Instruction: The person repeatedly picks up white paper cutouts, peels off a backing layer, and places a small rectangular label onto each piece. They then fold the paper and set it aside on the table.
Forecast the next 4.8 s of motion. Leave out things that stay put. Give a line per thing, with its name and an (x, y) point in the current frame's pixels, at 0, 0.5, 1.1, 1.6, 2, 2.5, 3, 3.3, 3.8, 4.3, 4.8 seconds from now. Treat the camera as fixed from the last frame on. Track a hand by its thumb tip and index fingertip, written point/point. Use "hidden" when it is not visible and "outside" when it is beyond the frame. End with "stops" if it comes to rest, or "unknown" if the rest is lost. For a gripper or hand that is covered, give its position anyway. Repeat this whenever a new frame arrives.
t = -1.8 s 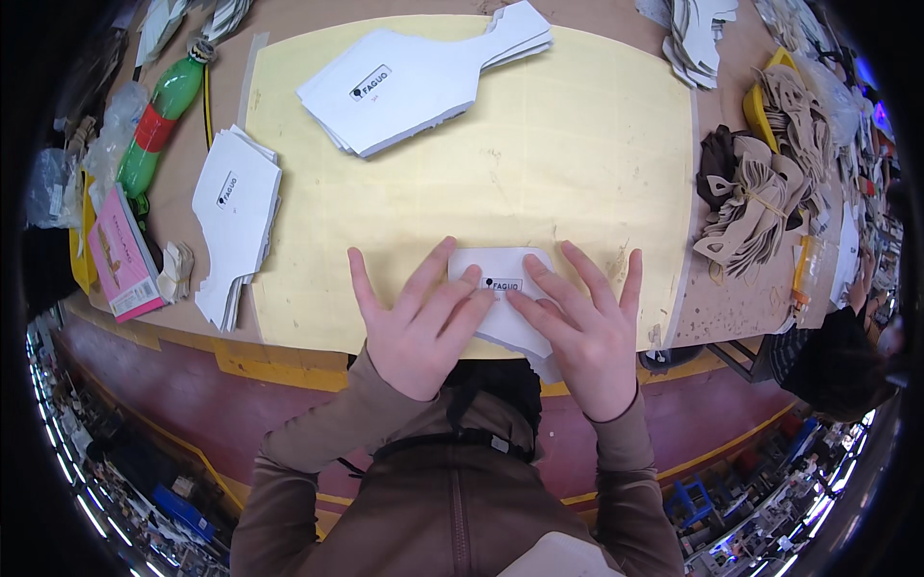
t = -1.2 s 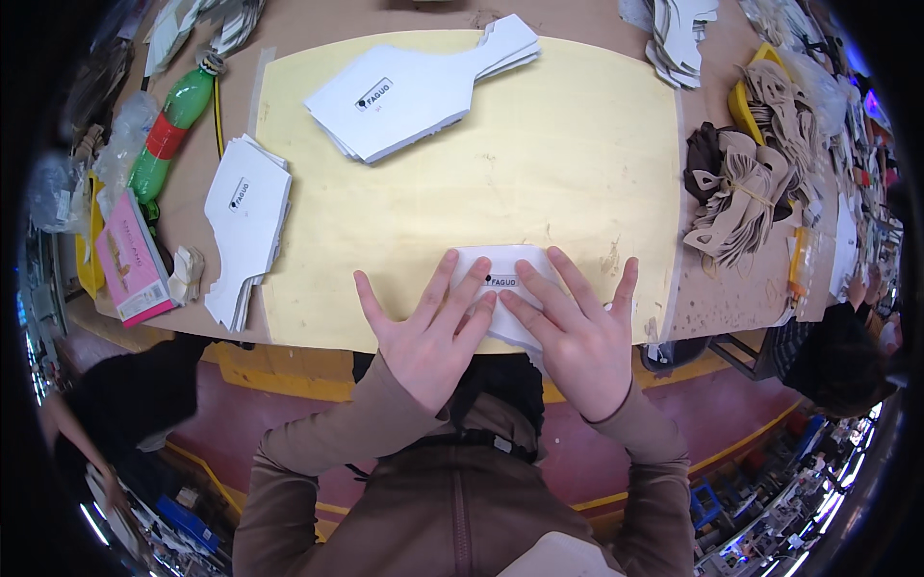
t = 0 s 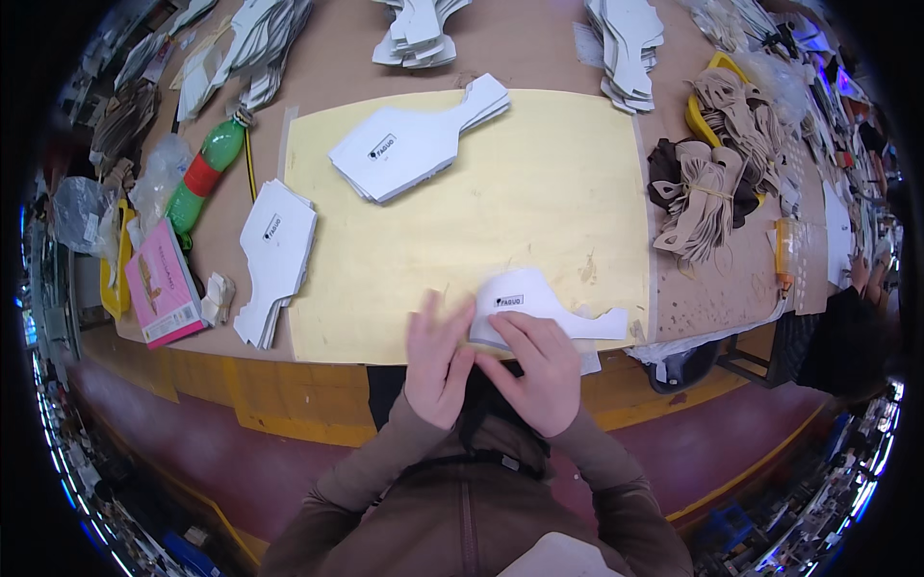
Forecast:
white paper cutout with logo and backing: (531, 307) (509, 305) (506, 264) (508, 263) (514, 259) (514, 259) (517, 260) (512, 267) (512, 267) (512, 359) (617, 223)
small rectangular FAGUO label: (383, 147) (383, 147) (383, 147) (383, 147) (383, 147) (383, 147) (383, 147) (383, 147) (383, 147) (383, 147) (409, 197)
left hand: (473, 356)/(468, 307) (386, 403)/(387, 356) (448, 299)/(463, 276) (449, 279)/(457, 263) (489, 282)/(499, 260) (490, 285)/(502, 250) (500, 282)/(510, 254) (521, 280)/(525, 231) (529, 343)/(537, 279) (484, 380)/(492, 360) (430, 194)/(422, 159)
right hand: (487, 352)/(502, 327) (565, 321)/(567, 295) (487, 296)/(513, 247) (574, 274)/(575, 253) (560, 277)/(566, 250) (560, 278)/(570, 245) (563, 278)/(573, 248) (519, 282)/(529, 235) (546, 279)/(561, 235) (555, 369)/(552, 311) (656, 252)/(680, 212)

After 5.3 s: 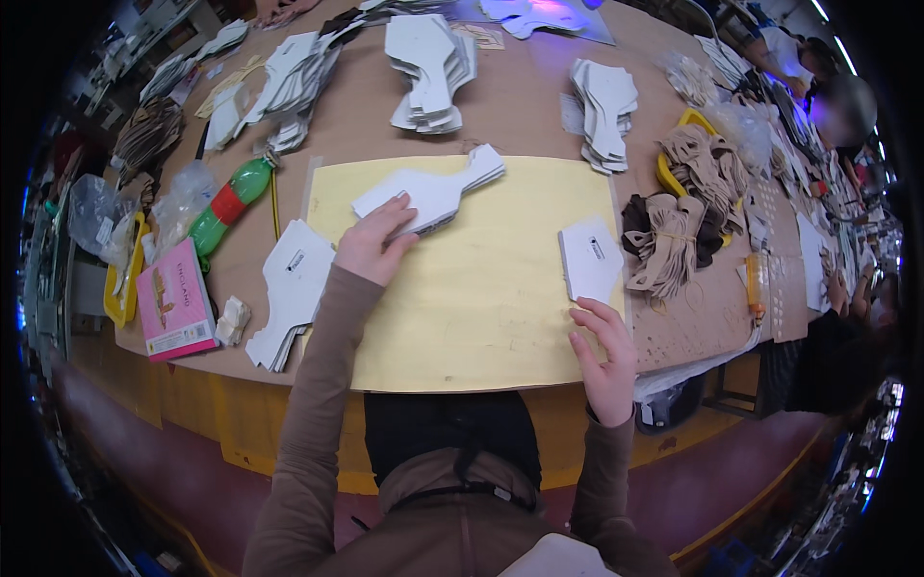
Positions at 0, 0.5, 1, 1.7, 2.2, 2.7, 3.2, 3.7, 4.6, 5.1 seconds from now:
white paper cutout with logo and backing: (419, 196) (477, 335) (476, 343) (482, 342) (490, 351) (504, 348) (480, 334) (475, 329) (472, 326) (443, 350)
small rectangular FAGUO label: (439, 289) (458, 329) (464, 338) (467, 345) hidden hidden hidden (456, 344) (454, 340) (472, 354)
left hand: (408, 234)/(410, 209) (445, 378)/(448, 347) (442, 371)/(447, 351) (428, 363)/(430, 339) (464, 397)/(474, 382) (459, 397)/(463, 385) (425, 389)/(426, 379) (426, 384)/(431, 374) (425, 377)/(429, 368) (412, 363)/(412, 361)
right hand: (576, 337)/(576, 314) (560, 352)/(558, 328) (490, 369)/(477, 344) (486, 379)/(484, 358) (479, 412)/(487, 393) (476, 398)/(480, 386) (442, 391)/(443, 380) (449, 380)/(448, 373) (443, 376)/(440, 369) (465, 385)/(462, 377)

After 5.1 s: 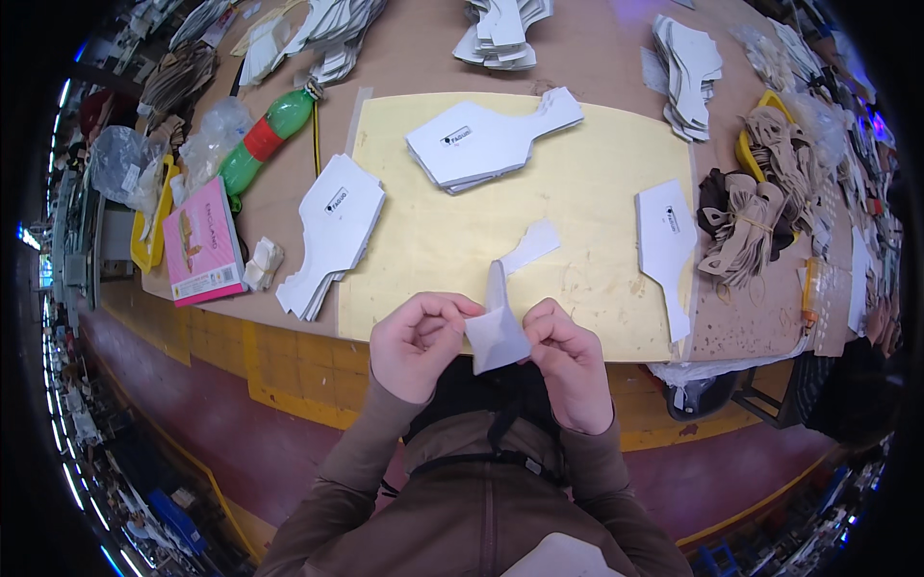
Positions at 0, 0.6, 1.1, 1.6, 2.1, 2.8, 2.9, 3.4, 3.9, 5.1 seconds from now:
white paper cutout with logo and backing: (498, 312) (531, 319) (554, 325) (549, 311) (536, 303) (534, 295) (535, 292) (531, 294) (536, 291) (535, 301)
small rectangular FAGUO label: (528, 318) (550, 340) (569, 330) (550, 317) (534, 314) (529, 306) (528, 304) (522, 308) (528, 298) (522, 317)
left hand: (461, 323)/(462, 320) (459, 302)/(459, 300) (439, 295)/(425, 267) (537, 368)/(538, 350) (518, 365)/(527, 359) (509, 358)/(516, 353) (506, 350)/(514, 348) (504, 354)/(510, 342) (507, 346)/(516, 345) (504, 350)/(502, 338)
right hand: (519, 354)/(517, 345) (577, 347)/(549, 325) (606, 353)/(594, 338) (558, 371)/(553, 363) (542, 373)/(540, 357) (533, 368)/(533, 353) (531, 368)/(531, 353) (529, 366)/(524, 352) (532, 367)/(527, 347) (531, 369)/(522, 354)

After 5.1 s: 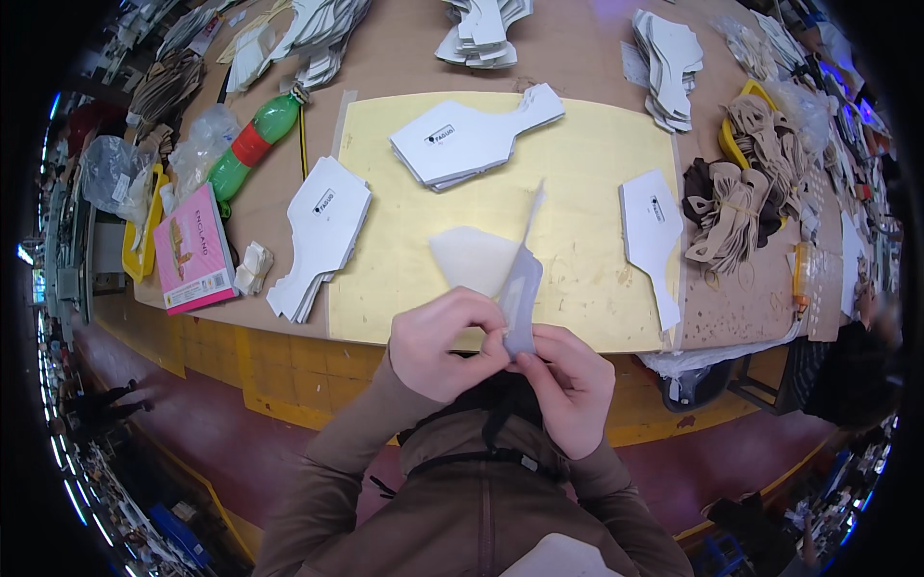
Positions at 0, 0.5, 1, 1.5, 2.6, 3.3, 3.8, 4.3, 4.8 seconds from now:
white paper cutout with logo and backing: (523, 288) (519, 294) (518, 398) (672, 421) (533, 338) (495, 309) stops
small rectangular FAGUO label: (511, 304) (510, 306) (496, 329) (488, 274) stops
left hand: (494, 339)/(491, 326) (488, 332)/(497, 321) (463, 295)/(482, 302) (460, 281)/(465, 251) (499, 324)/(501, 296) (455, 290)/(445, 270) (461, 289)/(456, 279) stops
right hand: (523, 357)/(512, 342) (523, 360)/(519, 333) (558, 431)/(561, 449) (712, 414)/(717, 390) (557, 309)/(558, 284) (529, 312)/(534, 290) (531, 311)/(535, 295) stops

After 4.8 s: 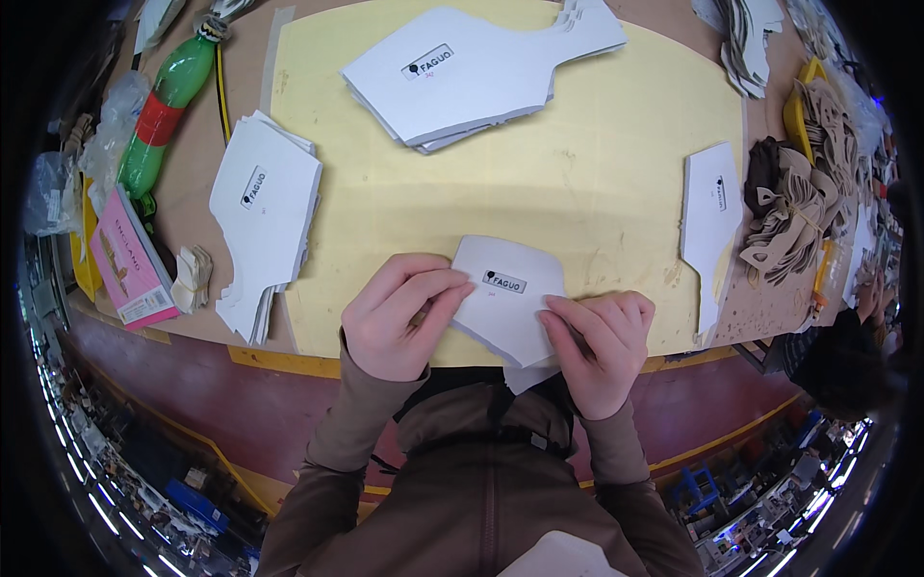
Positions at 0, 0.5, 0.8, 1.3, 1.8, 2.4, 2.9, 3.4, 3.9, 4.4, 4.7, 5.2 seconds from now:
white paper cutout with logo and backing: (505, 306) (507, 306) (628, 294) (661, 328) (512, 311) stops
left hand: (458, 290)/(455, 278) (453, 290)/(452, 275) (469, 289)/(487, 252) (476, 290)/(486, 259) (454, 301)/(457, 280) (461, 299)/(461, 276) (464, 300)/(462, 278) (460, 299)/(461, 278) (461, 302)/(459, 280) (459, 300)/(460, 278) (459, 300)/(466, 277) (461, 300)/(469, 275)
right hand: (547, 315)/(554, 301) (549, 319)/(558, 300) (648, 337)/(689, 314) (679, 374)/(733, 349) (569, 314)/(557, 294) (552, 303)/(548, 285) stops

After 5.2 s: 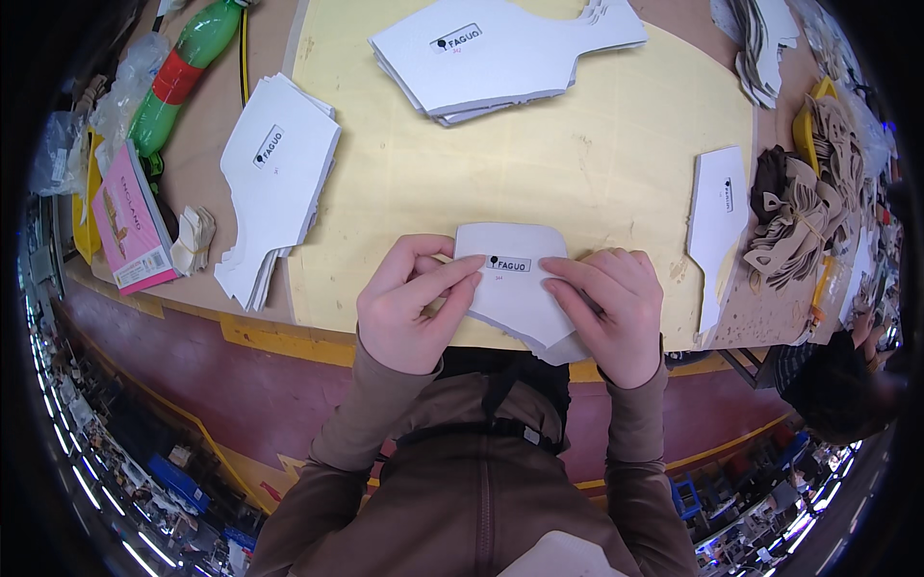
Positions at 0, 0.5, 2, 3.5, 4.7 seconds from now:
white paper cutout with logo and backing: (511, 291) (509, 291) (506, 281) (557, 286) (559, 271)
small rectangular FAGUO label: (510, 264) (510, 264) (510, 264) (594, 284) (610, 269)
left hand: (467, 280)/(477, 255) (461, 284)/(473, 260) (447, 303)/(497, 271) (422, 295)/(425, 257) (451, 326)/(453, 310)
right hand: (556, 284)/(553, 266) (557, 292)/(550, 264) (541, 276)/(539, 245) (593, 323)/(659, 271) (581, 325)/(596, 313)

